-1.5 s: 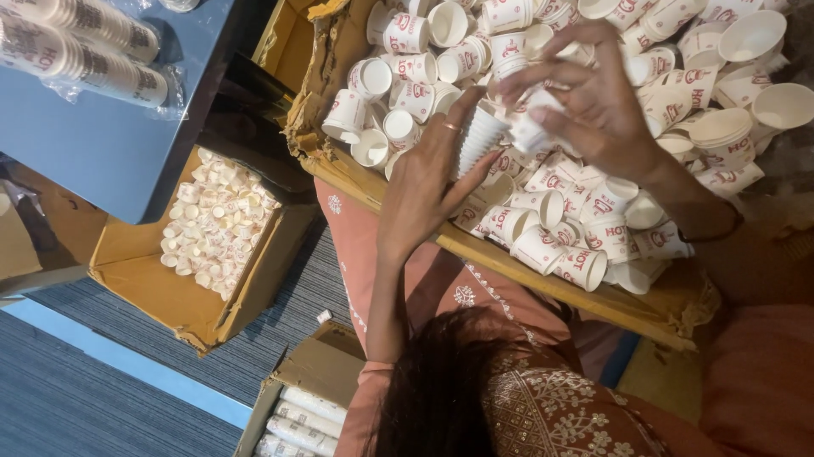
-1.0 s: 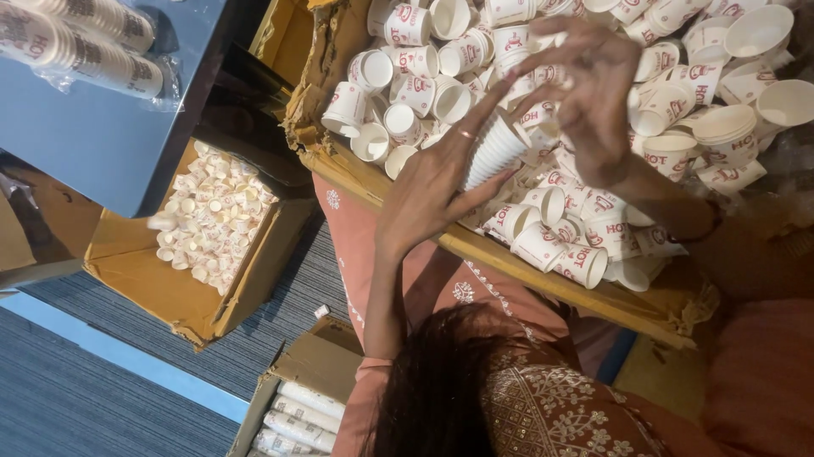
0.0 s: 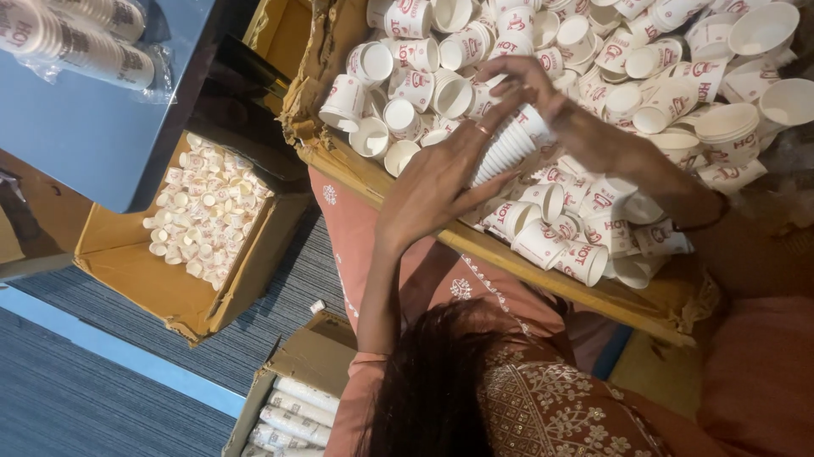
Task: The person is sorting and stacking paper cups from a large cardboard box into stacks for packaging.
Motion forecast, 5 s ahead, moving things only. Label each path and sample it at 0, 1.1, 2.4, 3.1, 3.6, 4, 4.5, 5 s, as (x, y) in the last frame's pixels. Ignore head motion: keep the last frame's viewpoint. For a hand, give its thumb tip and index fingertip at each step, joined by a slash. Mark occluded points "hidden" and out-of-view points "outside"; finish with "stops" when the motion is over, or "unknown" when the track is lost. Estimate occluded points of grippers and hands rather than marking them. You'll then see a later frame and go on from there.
stack of paper cups: (511, 145) (470, 119) (476, 124) (508, 139) (496, 133) (514, 130) (449, 89) (473, 104)
left hand: (516, 176)/(504, 88) (491, 136)/(461, 68) (497, 147)/(455, 67) (508, 174)/(502, 98) (499, 166)/(492, 86) (500, 179)/(496, 87) (480, 120)/(412, 49) (493, 131)/(424, 56)
right hand: (556, 108)/(494, 78) (527, 151)/(516, 103) (502, 234)/(491, 211) (570, 60)/(557, 52) (557, 152)/(583, 123) (561, 86)/(544, 97) (536, 70)/(548, 35) (522, 93)/(536, 69)

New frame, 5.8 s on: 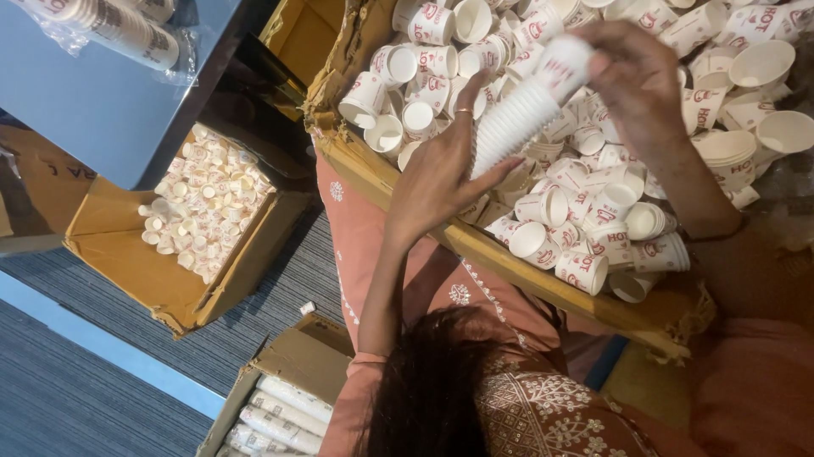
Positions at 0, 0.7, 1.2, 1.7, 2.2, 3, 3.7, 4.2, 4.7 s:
stack of paper cups: (513, 124) (536, 146) (502, 129) (531, 132) (559, 77) (553, 89) (523, 145) (522, 151) (523, 119)
clear plastic sleeve: hidden hidden outside (665, 8) (412, 61) (443, 74) (406, 45) (436, 48) (478, 31)
left hand: (517, 153)/(468, 70) (474, 99)/(471, 69) outside outside (341, 41)/(339, 10) (440, 88)/(435, 87) (450, 106)/(440, 75) (454, 121)/(446, 95) (479, 115)/(461, 87)
right hand: (604, 53)/(595, 37) (576, 127)/(483, 134) (544, 152)/(495, 125) (536, 159)/(496, 107) (585, 78)/(538, 47) (596, 124)/(547, 42) (540, 215)/(511, 108) (544, 240)/(514, 97) (529, 175)/(538, 89)

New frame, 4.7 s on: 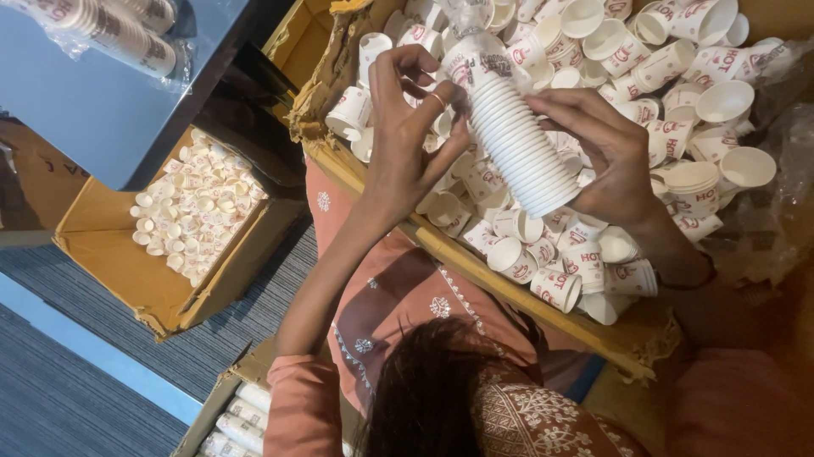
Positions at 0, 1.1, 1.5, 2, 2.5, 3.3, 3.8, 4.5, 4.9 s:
stack of paper cups: (513, 133) (512, 115) (534, 188) (102, 122) (80, 86) (99, 71) stops
clear plastic sleeve: (473, 44) (512, 115) (534, 188) (102, 122) (80, 86) (99, 71) stops
stack of paper cups: hidden hidden hidden hidden hidden (494, 143) (472, 147) (462, 132) (471, 155)
white printed paper cup: hidden hidden hidden hidden hidden hidden hidden (526, 154) (493, 158)
left hand: (472, 127)/(456, 98) (490, 131)/(484, 82) (520, 209)/(538, 135) (70, 193)/(82, 142) (81, 80)/(9, 64) (444, 169)/(426, 108) (486, 163)/(457, 105) (484, 132)/(461, 94) (500, 167)/(467, 88)
right hand: (519, 189)/(531, 105) (555, 116)/(554, 118) (541, 210)/(550, 194) (627, 89)/(621, 92) (478, 187)/(482, 147) (510, 149)/(517, 108) (504, 188)/(500, 182) (533, 171)/(521, 139) (489, 171)/(488, 133)

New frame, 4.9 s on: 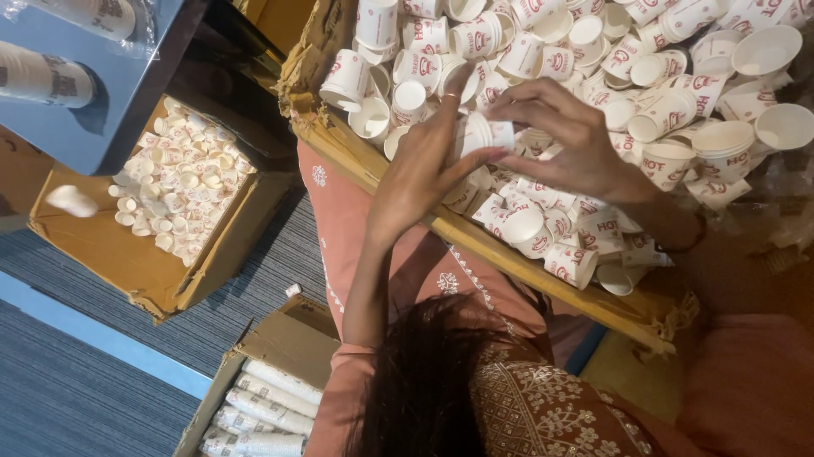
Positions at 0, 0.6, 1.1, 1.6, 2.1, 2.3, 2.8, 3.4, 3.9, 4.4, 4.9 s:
stack of paper cups: (473, 136) (424, 113) (468, 149) (422, 120) (428, 118) (423, 116) (427, 96) (441, 103) (435, 104) (462, 116) (444, 105)
left hand: (506, 147)/(465, 59) (451, 97)/(427, 60) (494, 125)/(478, 71) (435, 98)/(435, 85) (442, 96)/(440, 81) (438, 96)/(435, 80) (456, 84)/(414, 56) (467, 92)/(417, 53) (461, 91)/(414, 59) (494, 120)/(445, 46) (466, 100)/(445, 55)
right hand: (493, 150)/(490, 109) (496, 122)/(500, 81) (501, 144)/(495, 97) (490, 110)/(467, 76) (590, 34)/(580, 19) unknown

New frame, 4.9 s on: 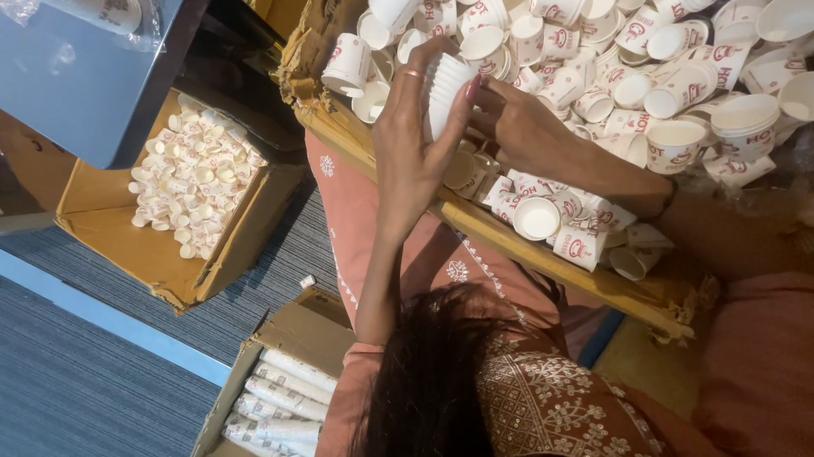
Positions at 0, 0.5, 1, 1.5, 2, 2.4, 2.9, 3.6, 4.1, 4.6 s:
stack of paper cups: (446, 96) (483, 126) (449, 103) (462, 123) (448, 98) (442, 105) (462, 116) (453, 103) stops
white printed paper cup: hidden hidden (475, 137) (531, 69) hidden hidden hidden hidden hidden hidden
left hand: (469, 91)/(446, 45) (516, 142)/(495, 59) (473, 114)/(450, 48) (496, 148)/(466, 26) (473, 108)/(461, 43) (484, 115)/(457, 37) (489, 143)/(486, 54) (482, 119)/(441, 29) (479, 122)/(467, 48) (474, 126)/(462, 48)
right hand: (478, 124)/(479, 115) (508, 86)/(492, 76) (459, 163)/(457, 136) (539, 61)/(535, 40) (494, 99)/(495, 76) (520, 69)/(538, 20) (501, 99)/(511, 72) (524, 78)/(524, 65) (498, 94)/(491, 75) (493, 151)/(479, 137)

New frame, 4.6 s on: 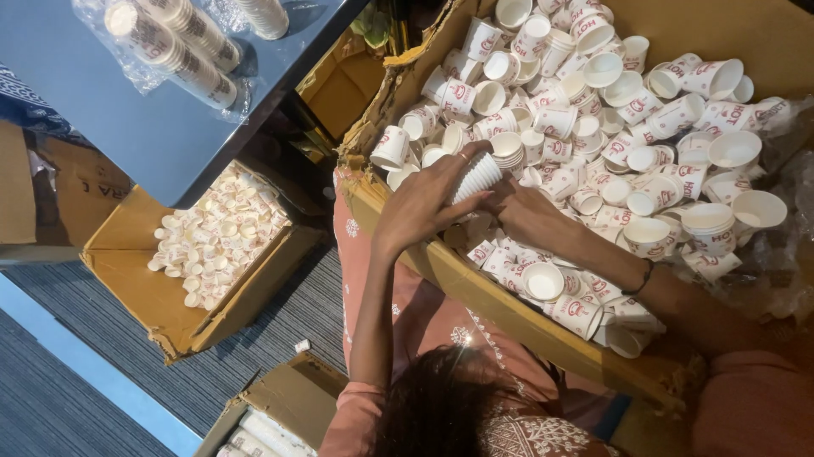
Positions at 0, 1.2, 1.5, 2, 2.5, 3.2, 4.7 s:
stack of paper cups: (474, 180) (482, 181) (485, 189) (495, 205) (487, 168) (491, 156) (447, 190)
short stack of paper cups: hidden (517, 237) (539, 177) (520, 199) hidden hidden hidden
left hand: (489, 198)/(485, 140) (497, 204)/(498, 140) (494, 219)/(500, 141) (495, 234)/(507, 166) (493, 195)/(490, 131) (486, 186)/(475, 118) (708, 178)/(726, 171)
right hand: (499, 225)/(488, 212) (520, 228)/(523, 229) (556, 159)/(545, 163) (538, 187)/(528, 187) (531, 232)/(528, 219) (568, 131)/(578, 111) (541, 218)/(502, 187)

